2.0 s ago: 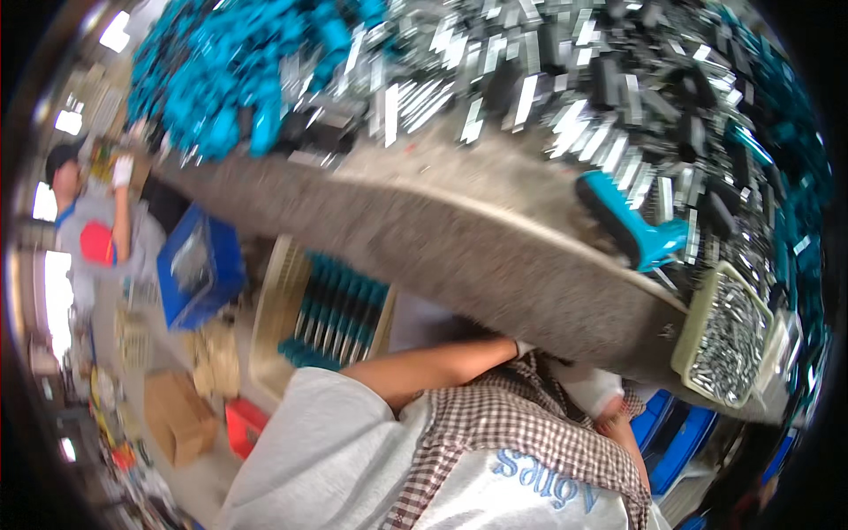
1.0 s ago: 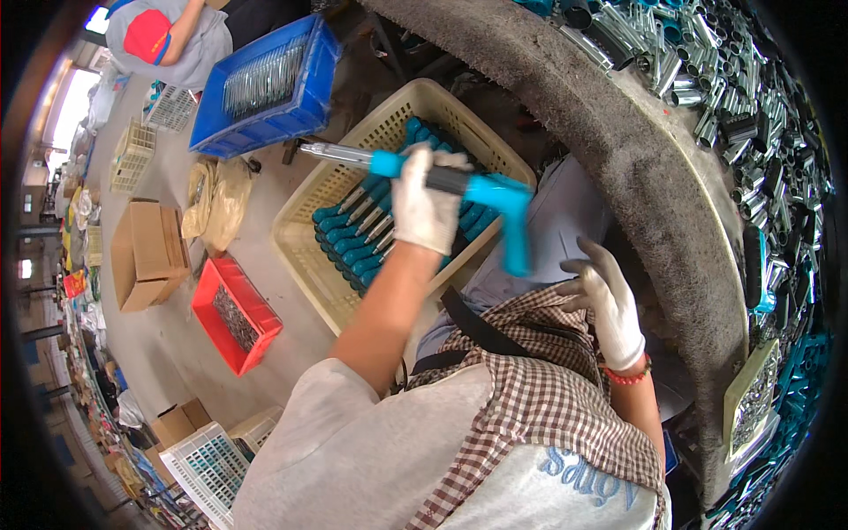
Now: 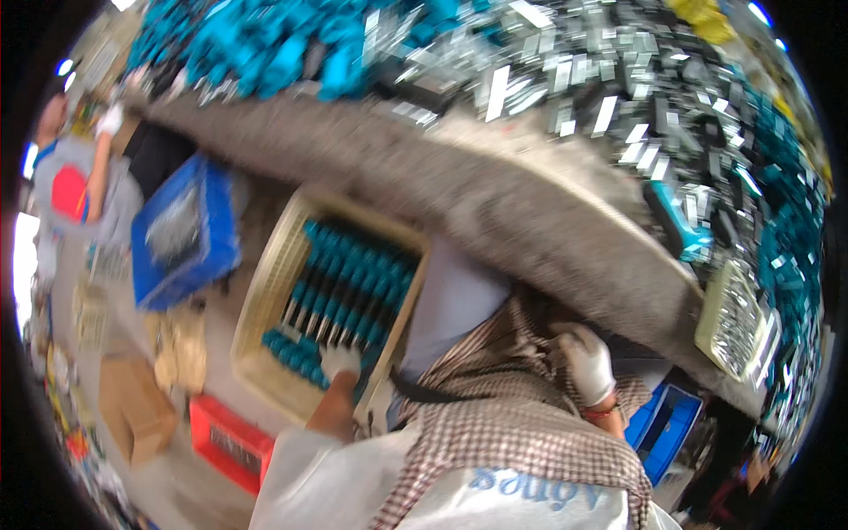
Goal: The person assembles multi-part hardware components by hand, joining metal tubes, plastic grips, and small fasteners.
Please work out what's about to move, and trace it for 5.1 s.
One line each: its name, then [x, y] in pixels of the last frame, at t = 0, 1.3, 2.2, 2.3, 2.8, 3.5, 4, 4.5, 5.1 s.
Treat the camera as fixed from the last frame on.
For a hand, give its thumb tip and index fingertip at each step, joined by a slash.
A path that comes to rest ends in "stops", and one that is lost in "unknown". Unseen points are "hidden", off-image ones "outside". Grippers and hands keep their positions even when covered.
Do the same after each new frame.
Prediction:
assembled teal and black pistol-grip tool: [331, 367] [367, 384] hidden hidden hidden hidden hidden hidden hidden
wide chrome tube: hidden [514, 98] [625, 325] [631, 311] [630, 355] [632, 357] [634, 358] [560, 331] [528, 325]
slotted metal inner tube: hidden hidden [630, 342] [643, 345] [662, 370] [623, 387] [643, 378] [575, 322] [552, 304]
left hand: [355, 347]/[343, 349] [502, 120]/[497, 87] [635, 332]/[653, 307] [636, 321]/[664, 281] [626, 371]/[672, 302] [607, 412]/[643, 330] [668, 337]/[662, 297] [571, 334]/[561, 331] [548, 308]/[541, 320]
right hand: [563, 340]/[556, 332] [549, 349]/[547, 334] [619, 361]/[629, 330] [638, 374]/[648, 358] [669, 385]/[677, 360] [629, 409]/[636, 386] [651, 401]/[641, 382] [680, 412]/[679, 409] [639, 399]/[639, 391]

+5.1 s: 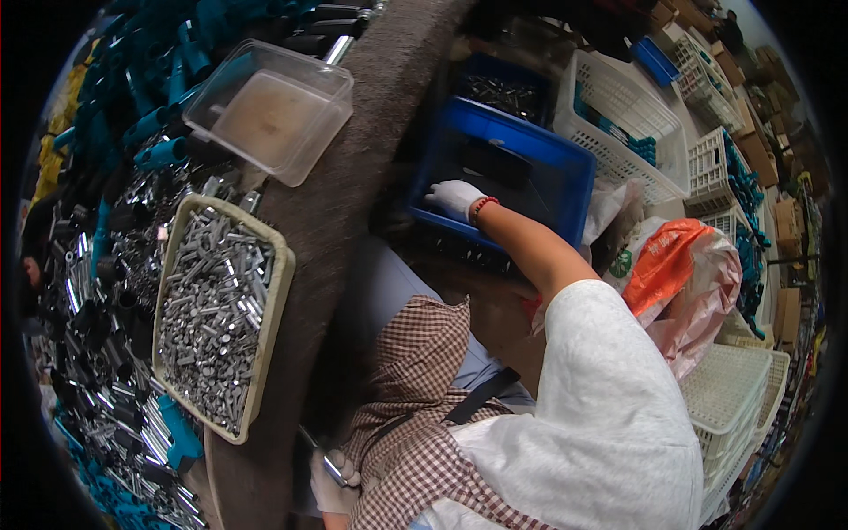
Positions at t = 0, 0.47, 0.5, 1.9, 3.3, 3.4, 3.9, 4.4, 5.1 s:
wide chrome tube: [333, 469] [341, 458] [343, 458] [341, 489] [331, 488] [332, 491] [330, 499] [333, 494] [361, 469]
slotted metal inner tube: [311, 441] [338, 431] [338, 429] [333, 474] [328, 467] [328, 470] [328, 475] [331, 474] [352, 453]
thin metal rod: hidden [455, 212] [450, 235] [325, 452] [326, 450] [327, 454] [327, 457] [328, 455] [345, 441]
left hand: [315, 447]/[329, 449] [362, 457]/[355, 448] [365, 459]/[357, 449] [357, 489]/[328, 477] [340, 487]/[325, 481] [340, 488]/[326, 483] [341, 499]/[325, 493] [344, 496]/[324, 487] [361, 465]/[354, 461]
right hand: [439, 202]/[430, 200] [464, 194]/[455, 174] [462, 207]/[448, 184] [327, 464]/[308, 434] [235, 227]/[239, 185] [255, 230]/[253, 193] [308, 465]/[278, 420] [329, 439]/[311, 412] outside

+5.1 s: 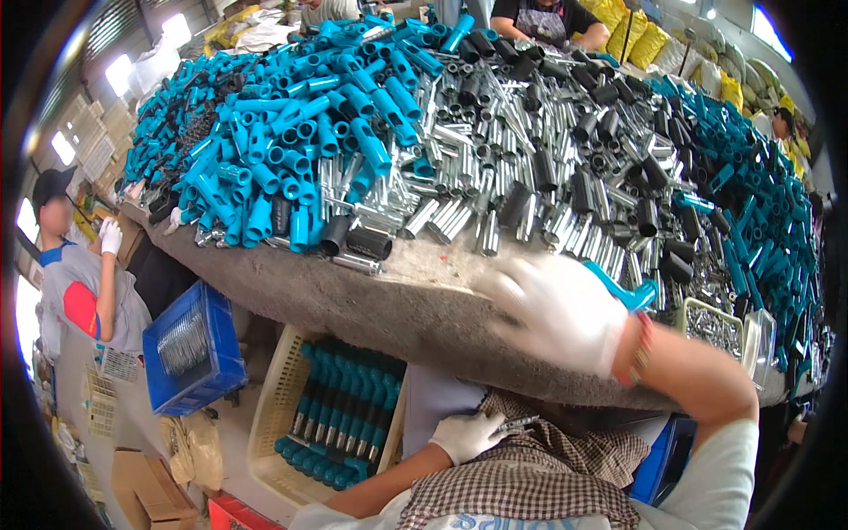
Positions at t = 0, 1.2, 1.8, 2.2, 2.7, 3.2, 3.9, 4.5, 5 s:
wide chrome tube: [490, 432] [491, 431] [523, 433] [549, 433] hidden hidden hidden hidden hidden
slotted metal inner tube: [514, 424] [515, 427] [546, 432] hidden hidden hidden hidden hidden hidden
teal slotted plastic sleeve: hidden [585, 467] [603, 440] [591, 438] [581, 445] [584, 436] [585, 428] [589, 426] [583, 433]
left hand: [506, 435]/[495, 423] [504, 443]/[492, 423] [529, 445]/[524, 425] [557, 450]/[574, 408] [562, 462]/[580, 418] [561, 452]/[571, 421] [561, 445]/[568, 414] [566, 445]/[573, 412] [552, 451]/[560, 420]
right hand: [496, 323]/[489, 284] [575, 476]/[580, 449] [607, 453]/[614, 425] [597, 454]/[608, 422] [586, 463]/[601, 437] [716, 341]/[719, 330] [706, 366]/[712, 357] [613, 437]/[621, 428] [611, 445]/[619, 435]

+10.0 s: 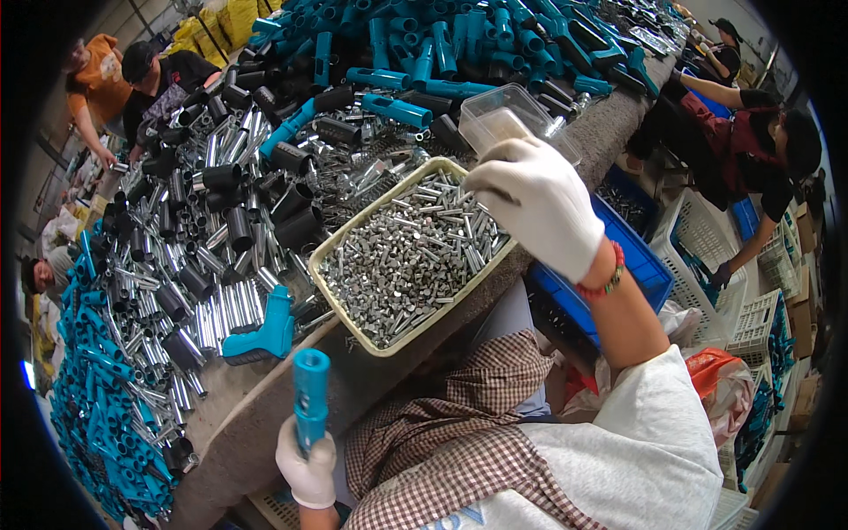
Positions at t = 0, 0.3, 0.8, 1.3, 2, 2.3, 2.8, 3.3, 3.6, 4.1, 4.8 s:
teal slotted plastic sleeve: [311, 400] [285, 380] [290, 380] [292, 381] [324, 377] [311, 366] [306, 361] [318, 366] [314, 369] [304, 379] [343, 358]
small metal pin: hidden hidden [466, 177] [467, 177] [476, 199] [459, 227] hidden hidden hidden [480, 240] [410, 283]
left hand: [326, 435]/[311, 414] [300, 420]/[298, 400] [301, 419]/[301, 400] [305, 419]/[302, 402] [331, 421]/[303, 399] [305, 410]/[274, 382] [304, 405]/[278, 378] [312, 406]/[286, 377] [314, 403]/[284, 376] [299, 415]/[267, 394] [336, 414]/[335, 383]
right hand: [483, 196]/[477, 189] [475, 192]/[471, 179] [480, 177]/[453, 155] [483, 179]/[452, 156] [485, 200]/[462, 184] [468, 228]/[445, 215] [494, 310]/[475, 285] [516, 325]/[500, 310] [514, 299]/[494, 282] [449, 233]/[428, 222] [391, 292]/[383, 280]

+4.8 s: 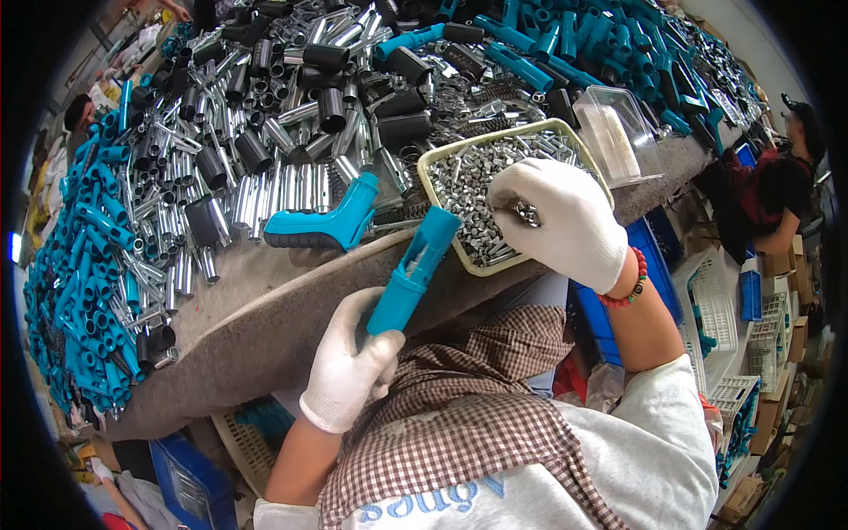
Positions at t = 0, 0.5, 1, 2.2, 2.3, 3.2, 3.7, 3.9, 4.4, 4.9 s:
wide chrome tube: hidden hidden [375, 391] [296, 293] [299, 270] [267, 235] [210, 311] [200, 323] [174, 335] [174, 333]
teal slotted plastic sleeve: [413, 272] [434, 303] [437, 372] [400, 321] [401, 310] [357, 299] [319, 346] [299, 349] [244, 348] [252, 358]
left hand: [396, 330]/[385, 300] [418, 343]/[417, 315] [413, 404]/[411, 368] [240, 240]/[280, 270] [264, 236]/[316, 238] [272, 237]/[307, 241] [240, 287]/[269, 320] [226, 300]/[253, 329] [187, 315]/[212, 339] [182, 318]/[207, 339]
right hand: [501, 215]/[498, 201] [469, 311]/[468, 296] [468, 386]/[444, 352] [413, 352]/[408, 299] [416, 342]/[409, 298] [492, 227]/[487, 209] [337, 322]/[341, 306] [316, 331]/[318, 314] [267, 358]/[252, 326] [343, 141]/[355, 108]

